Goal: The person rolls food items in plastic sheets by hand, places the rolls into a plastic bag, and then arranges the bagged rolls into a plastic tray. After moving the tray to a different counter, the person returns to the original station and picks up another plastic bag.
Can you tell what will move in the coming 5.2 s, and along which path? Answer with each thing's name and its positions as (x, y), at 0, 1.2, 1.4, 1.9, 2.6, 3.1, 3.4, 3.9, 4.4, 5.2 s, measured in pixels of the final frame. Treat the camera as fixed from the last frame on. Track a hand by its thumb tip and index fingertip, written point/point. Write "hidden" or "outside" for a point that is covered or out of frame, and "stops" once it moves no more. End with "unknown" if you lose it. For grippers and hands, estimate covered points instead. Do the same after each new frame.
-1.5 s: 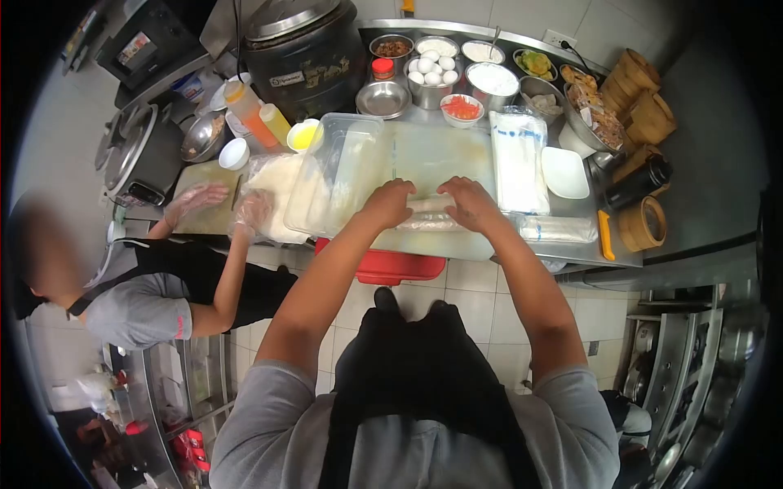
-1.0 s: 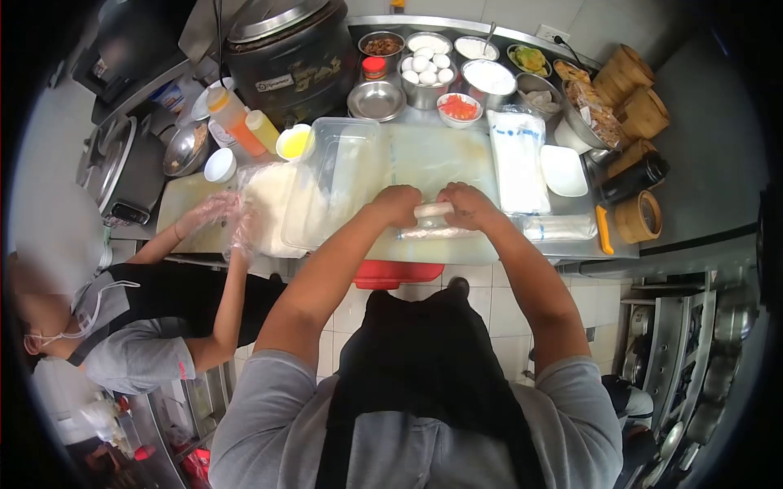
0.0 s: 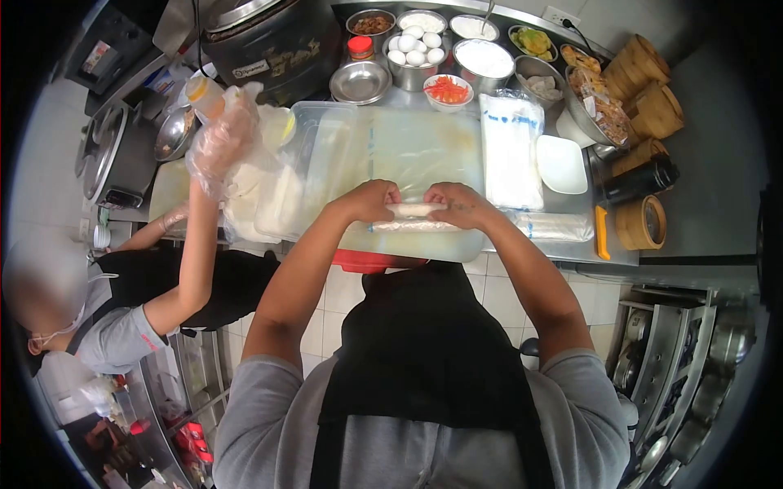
clear plastic sheet wrapped around food rolls: (415, 226) (416, 218) (413, 220) (413, 223) (413, 226) (414, 223) (414, 226) (415, 228) (413, 227) (414, 210)
left hand: (389, 215)/(394, 201) (390, 214)/(392, 205) (392, 234)/(398, 205) (388, 236)/(395, 212) (389, 236)/(395, 214) (388, 187)/(408, 176) (390, 187)/(410, 170) (393, 193)/(404, 173) (384, 242)/(396, 213) (384, 207)/(385, 195)
right hand: (432, 215)/(431, 198) (439, 217)/(438, 201) (433, 233)/(427, 204) (435, 238)/(428, 209) (436, 241)/(431, 213) (392, 246)/(388, 213) (394, 248)/(388, 217) (426, 245)/(424, 212) (434, 240)/(430, 215) (433, 203)/(445, 205)

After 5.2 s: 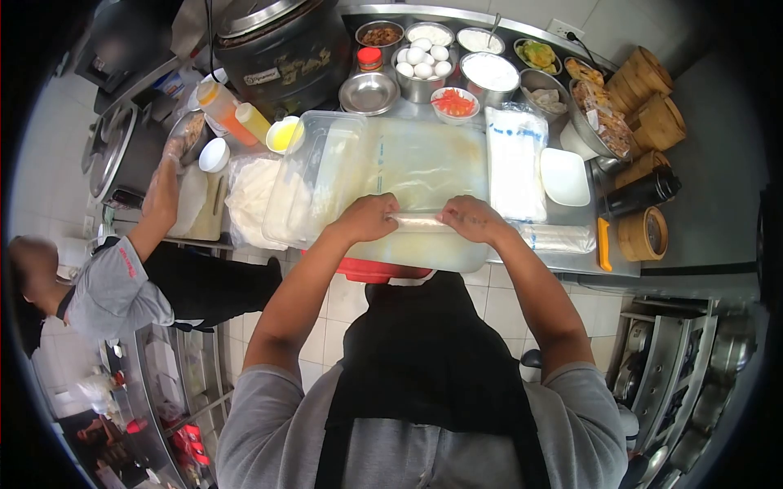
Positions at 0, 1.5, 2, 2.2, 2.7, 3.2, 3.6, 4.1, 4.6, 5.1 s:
left hand: (391, 218)/(392, 206) (390, 184)/(412, 163) (399, 183)/(411, 163) (407, 189)/(412, 160) (412, 193)/(412, 157) (411, 226)/(413, 196) (400, 225)/(404, 201) (386, 194)/(398, 170) (389, 192)/(399, 168) (409, 211)/(406, 199)
right hand: (439, 214)/(450, 217) (400, 230)/(398, 202) (389, 230)/(387, 202) (415, 226)/(416, 196) (425, 227)/(427, 202) (428, 215)/(432, 184) (434, 228)/(437, 201) (386, 232)/(380, 205) (391, 233)/(388, 205) (435, 230)/(434, 203)

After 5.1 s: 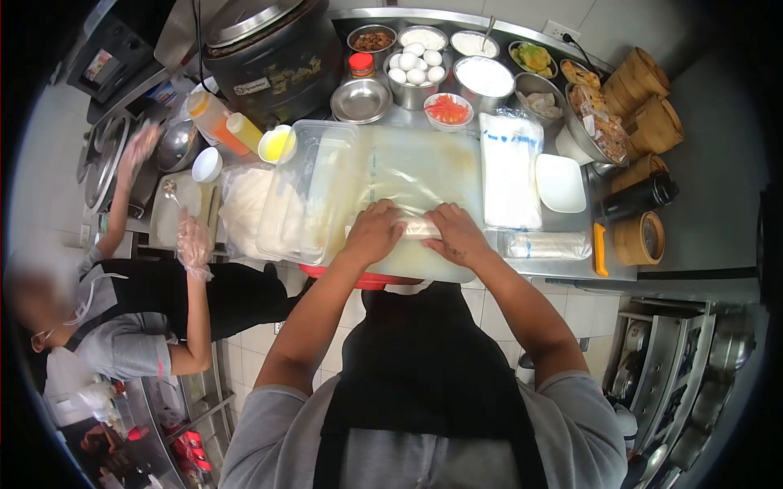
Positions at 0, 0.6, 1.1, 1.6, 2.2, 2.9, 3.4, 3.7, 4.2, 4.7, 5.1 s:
clear plastic sheet wrapped around food rolls: (410, 227) (411, 228) (413, 226) (422, 227) (414, 236) (393, 265) stops
left hand: (402, 222)/(399, 210) (413, 215)/(409, 188) (428, 236)/(425, 213) (432, 240)/(436, 214) (433, 261)/(436, 231) (313, 373)/(305, 370) (316, 417)/(307, 414) (321, 431)/(312, 430) (303, 451)/(309, 454) (318, 464)/(329, 462) outside/(372, 483)
right hand: (429, 241)/(428, 214) (429, 219)/(439, 189) (439, 189)/(451, 169) (470, 223)/(475, 197) (477, 265)/(476, 261) (414, 322)/(414, 317) (363, 328)/(360, 323) (348, 350)/(348, 344) (361, 334)/(365, 328) (386, 307)/(385, 293) (377, 326)/(376, 317)

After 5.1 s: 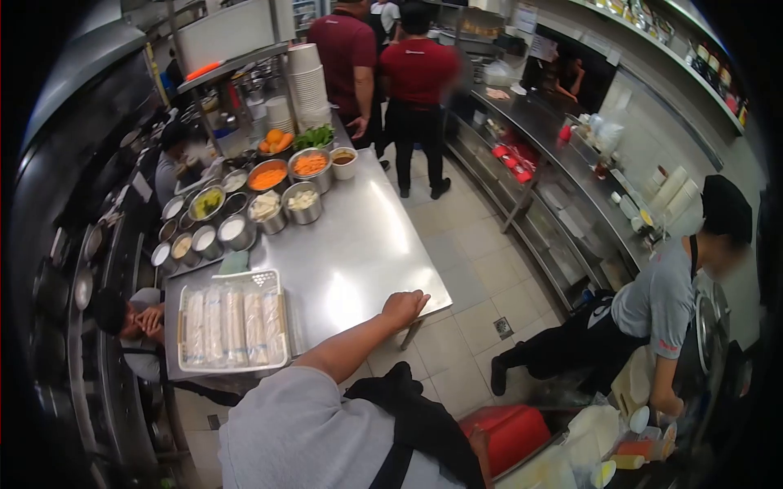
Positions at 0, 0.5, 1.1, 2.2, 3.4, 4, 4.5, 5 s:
left hand: (428, 294)/(416, 300) (410, 302)/(403, 303) (407, 309)/(400, 310) (406, 307)/(401, 309) (412, 307)/(403, 307) stops
right hand: (468, 425)/(471, 428) (444, 436)/(446, 431) (441, 416)/(441, 414) (427, 411)/(429, 411) (446, 414)/(451, 419) (443, 419)/(444, 424) (449, 421)/(451, 427) (451, 427)/(450, 430)

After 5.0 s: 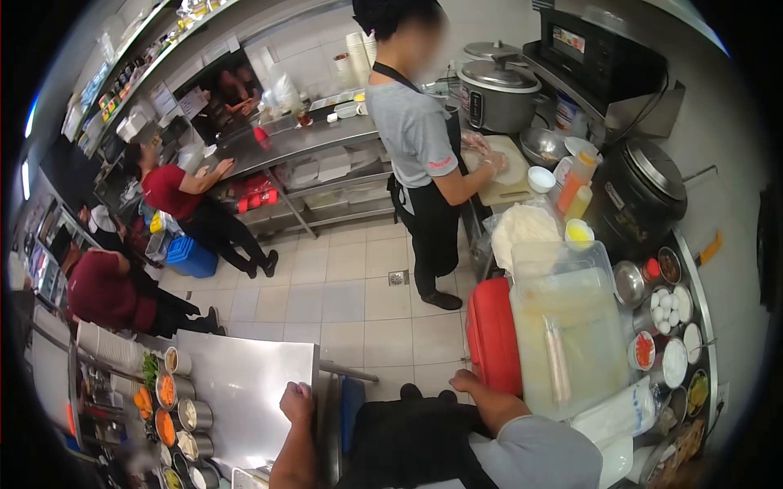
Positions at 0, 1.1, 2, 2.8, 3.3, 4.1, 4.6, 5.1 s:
left hand: (301, 381)/(299, 391) (297, 383)/(298, 391) (297, 383)/(297, 390) (296, 330)/(295, 337) (310, 327)/(304, 333) (312, 328)/(307, 329) (312, 327)/(306, 329) (323, 334)/(317, 331)
right hand: (450, 378)/(456, 378) (450, 380)/(457, 380) (448, 383)/(458, 384) (449, 377)/(457, 380) (448, 349)/(458, 350) (413, 352)/(430, 353) (423, 361)/(439, 362) (435, 368)/(446, 367)

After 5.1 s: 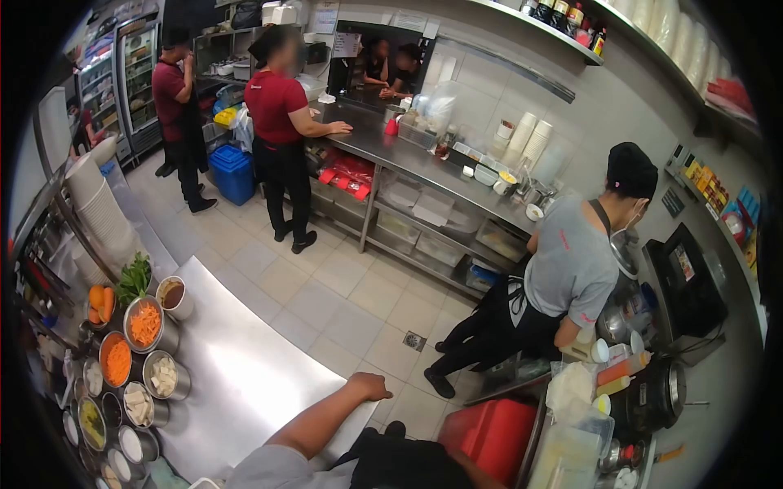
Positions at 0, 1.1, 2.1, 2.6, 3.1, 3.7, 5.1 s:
left hand: (391, 392)/(378, 381) (390, 385)/(381, 382) (391, 380)/(382, 383) (386, 371)/(381, 374) (393, 352)/(393, 360) (424, 333)/(457, 337) (433, 419)/(441, 395)
right hand: (434, 452)/(439, 453) (438, 455)/(444, 458) (438, 455)/(444, 458) (438, 455)/(444, 459) (441, 438)/(445, 445) (446, 394)/(466, 370) (434, 417)/(427, 421)

